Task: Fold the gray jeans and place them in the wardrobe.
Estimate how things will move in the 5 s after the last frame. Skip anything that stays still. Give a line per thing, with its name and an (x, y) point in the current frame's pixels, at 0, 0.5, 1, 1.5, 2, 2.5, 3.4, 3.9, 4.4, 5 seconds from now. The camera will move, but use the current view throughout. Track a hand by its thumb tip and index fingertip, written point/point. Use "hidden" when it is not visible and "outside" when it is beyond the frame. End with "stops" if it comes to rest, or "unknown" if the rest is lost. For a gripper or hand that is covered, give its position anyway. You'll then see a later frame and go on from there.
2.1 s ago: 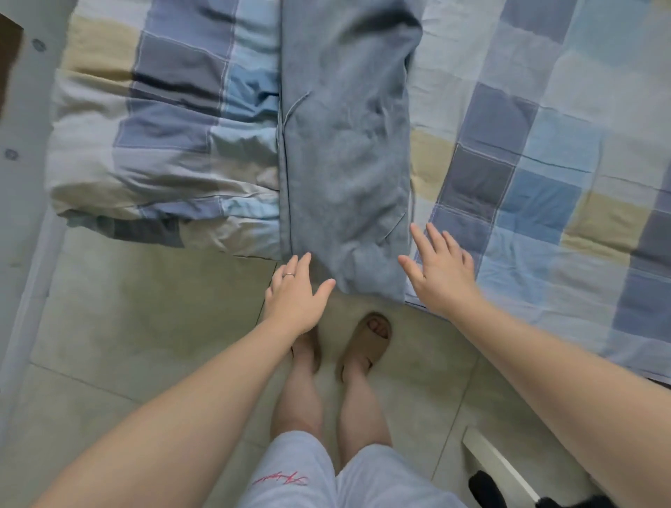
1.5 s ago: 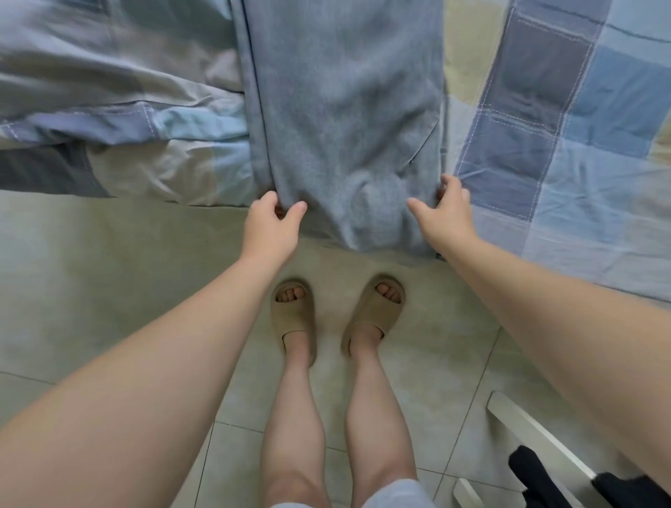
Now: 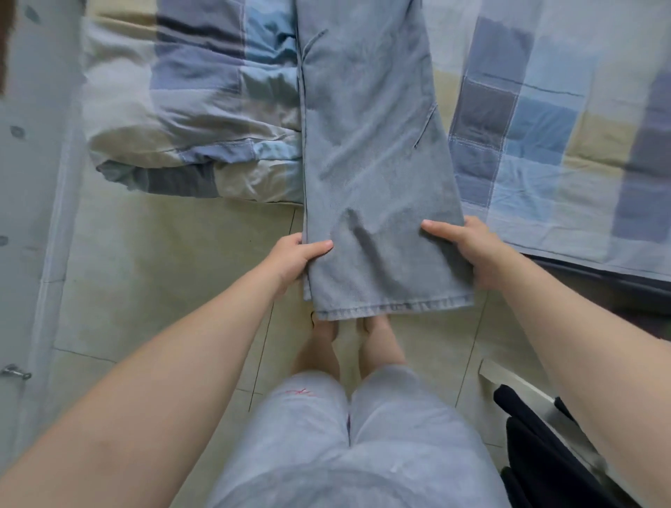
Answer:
gray jeans: (372, 131) (361, 81) (352, 245) (361, 351) (354, 196) (337, 4) (345, 47) (345, 47) (345, 71) (351, 42)
left hand: (331, 246)/(329, 244) (279, 253)/(289, 261) (264, 411)/(277, 421) (267, 507)/outside (273, 297)/(274, 327) outside outside/(326, 8) (295, 156)/(280, 163) (308, 167)/(299, 174) (307, 158)/(293, 176)
right hand: (420, 227)/(417, 226) (456, 264)/(462, 264) (440, 434)/(440, 426) outside (461, 308)/(471, 321) outside (412, 0)/(398, 27) (403, 127)/(400, 134) (383, 163)/(386, 173) (400, 150)/(407, 162)

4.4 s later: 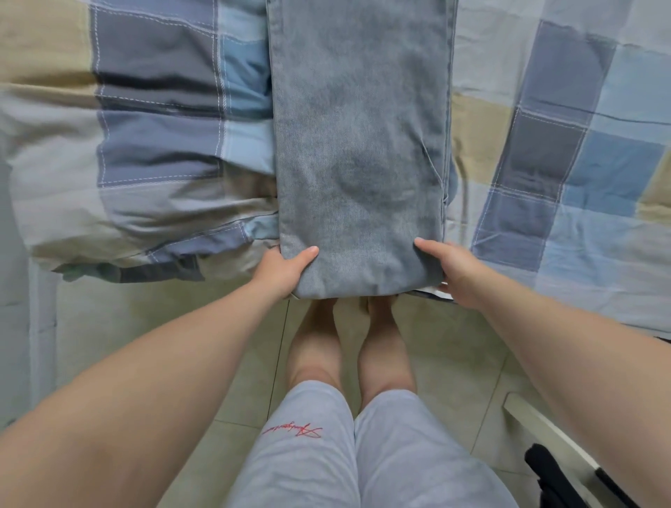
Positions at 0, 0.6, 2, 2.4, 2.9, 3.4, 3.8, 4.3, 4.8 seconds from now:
gray jeans: (362, 136) (382, 168) (366, 91) (359, 96) (362, 110) (382, 153) (414, 247) hidden hidden
left hand: (314, 247)/(303, 247) (314, 290)/(295, 300) (345, 91)/(320, 45) (339, 123)/(325, 84) (323, 109)/(273, 97) (330, 150)/(323, 161) (312, 211)/(324, 229) (424, 153)/(411, 171) unknown
right hand: (411, 242)/(414, 247) (448, 288)/(456, 294) (392, 98)/(414, 69) (367, 132)/(390, 93) (406, 112)/(420, 111) (428, 138)/(423, 155) (481, 224)/(453, 233) unknown

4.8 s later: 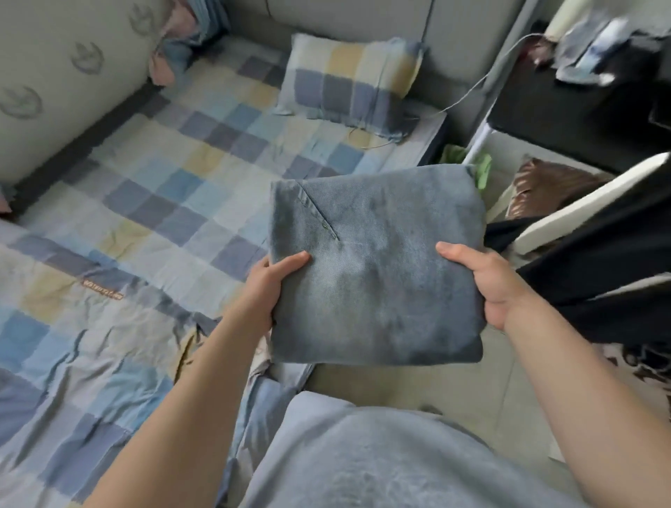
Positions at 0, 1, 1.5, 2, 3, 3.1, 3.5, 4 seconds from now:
gray jeans: (377, 267) outside outside outside outside outside outside outside
left hand: (308, 260)/(306, 257) outside outside outside outside outside outside outside
right hand: (435, 251)/(425, 252) outside outside outside outside outside outside outside

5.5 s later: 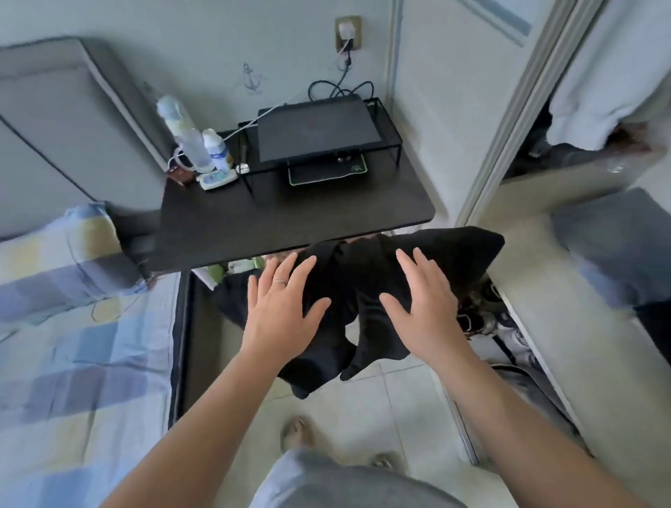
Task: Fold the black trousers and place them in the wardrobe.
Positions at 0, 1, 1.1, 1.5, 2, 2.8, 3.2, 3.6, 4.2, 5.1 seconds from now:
black trousers: (304, 319) (277, 313) (276, 312) (235, 328) (48, 262) hidden outside outside outside outside
left hand: (324, 295)/(309, 255) (235, 322)/(236, 332) (223, 320)/(221, 334) (149, 236)/(150, 250) outside unknown
right hand: (383, 292)/(399, 250) (339, 266)/(340, 267) (336, 268)/(336, 270) (315, 264)/(306, 223) (178, 116)/(140, 101) unknown

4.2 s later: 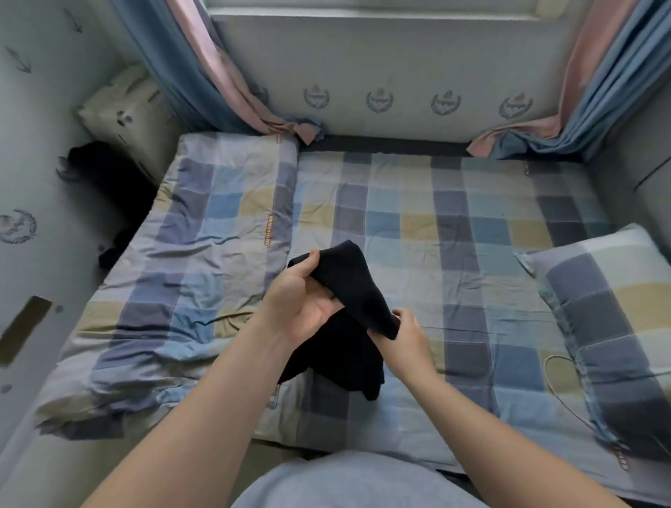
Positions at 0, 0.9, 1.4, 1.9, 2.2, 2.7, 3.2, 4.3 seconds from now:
black trousers: (341, 325) (328, 316) (311, 321) (309, 303) (320, 305) (331, 311) (326, 333) (323, 319)
left hand: (320, 255)/(342, 257) (329, 286)/(299, 252) (329, 276)/(326, 253) (321, 230)/(323, 233) (322, 253)/(324, 251) (316, 271)/(324, 275) (320, 233)/(330, 235) (297, 246)/(305, 253)
right hand: (369, 322)/(386, 324) (376, 243)/(369, 256) (335, 250)/(326, 243) (304, 299)/(322, 271) (338, 253)/(338, 251) (364, 225)/(358, 227) (353, 300)/(348, 309) (325, 337)/(337, 272)

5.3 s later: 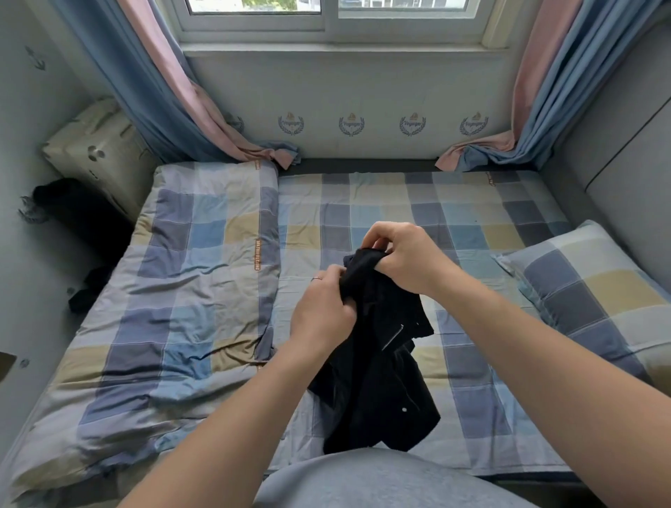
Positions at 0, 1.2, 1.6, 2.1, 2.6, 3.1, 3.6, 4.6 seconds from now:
black trousers: (377, 351) (345, 353) (337, 355) (361, 356) (375, 355) (349, 348) (350, 358) (339, 338)
left hand: (350, 295)/(349, 275) (343, 287)/(344, 295) (342, 298)/(337, 291) (270, 319)/(278, 308) (302, 347)/(307, 335) (237, 331)/(239, 317) (229, 353)/(233, 336) (243, 319)/(251, 308)
right hand: (376, 257)/(363, 253) (389, 328)/(415, 282) (381, 296)/(373, 300) (424, 303)/(421, 309) (454, 310)/(440, 308) (482, 318)/(472, 312) (486, 343)/(458, 326) (452, 313)/(452, 310)

